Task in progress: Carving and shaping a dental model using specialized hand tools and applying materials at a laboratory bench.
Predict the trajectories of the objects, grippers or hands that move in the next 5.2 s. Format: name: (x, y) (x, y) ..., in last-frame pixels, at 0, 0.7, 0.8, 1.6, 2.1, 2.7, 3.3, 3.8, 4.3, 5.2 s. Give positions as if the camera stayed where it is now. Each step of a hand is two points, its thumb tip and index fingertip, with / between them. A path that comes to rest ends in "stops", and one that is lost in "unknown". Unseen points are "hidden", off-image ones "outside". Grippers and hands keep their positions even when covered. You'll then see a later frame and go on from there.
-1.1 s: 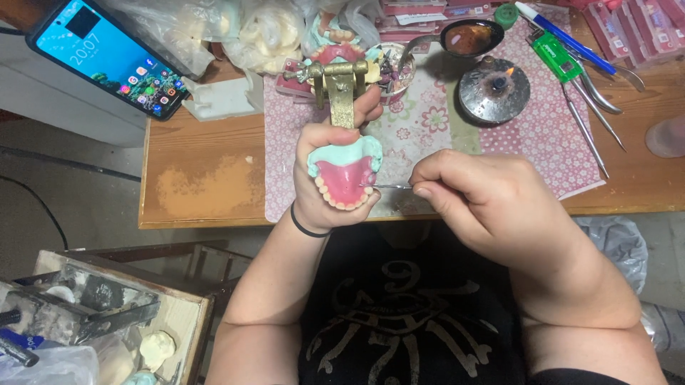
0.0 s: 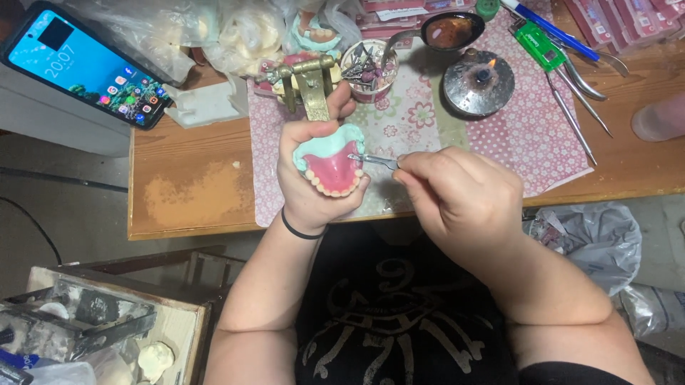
left hand: (367, 177)/(333, 134) (367, 173)/(332, 131) (367, 174)/(333, 132) (354, 180)/(321, 135) (347, 189)/(316, 140) (347, 188)/(316, 140) (360, 179)/(323, 135) (366, 173)/(330, 132) (354, 174)/(318, 135) unknown
right hand: (400, 170)/(407, 170) (398, 171)/(403, 172) (396, 170)/(404, 171) (391, 171)/(396, 168) (381, 183)/(382, 182) (372, 172)/(380, 166) (387, 165)/(396, 166) (395, 154)/(409, 152) (506, 127)/(508, 110) outside

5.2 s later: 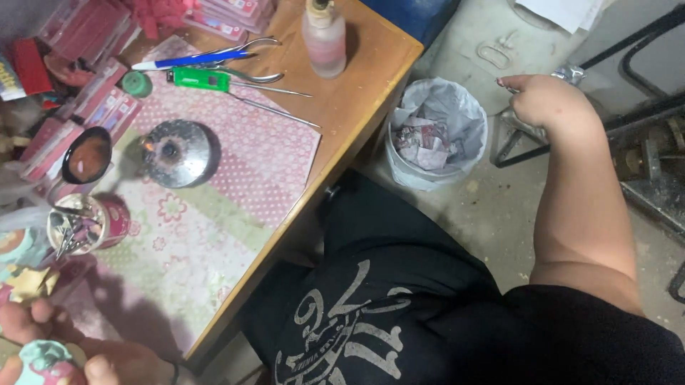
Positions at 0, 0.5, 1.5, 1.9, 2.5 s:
right hand: (527, 103)/(499, 82) (503, 81)/(507, 91) (311, 160)/(290, 155) (253, 215)/(235, 210) outside

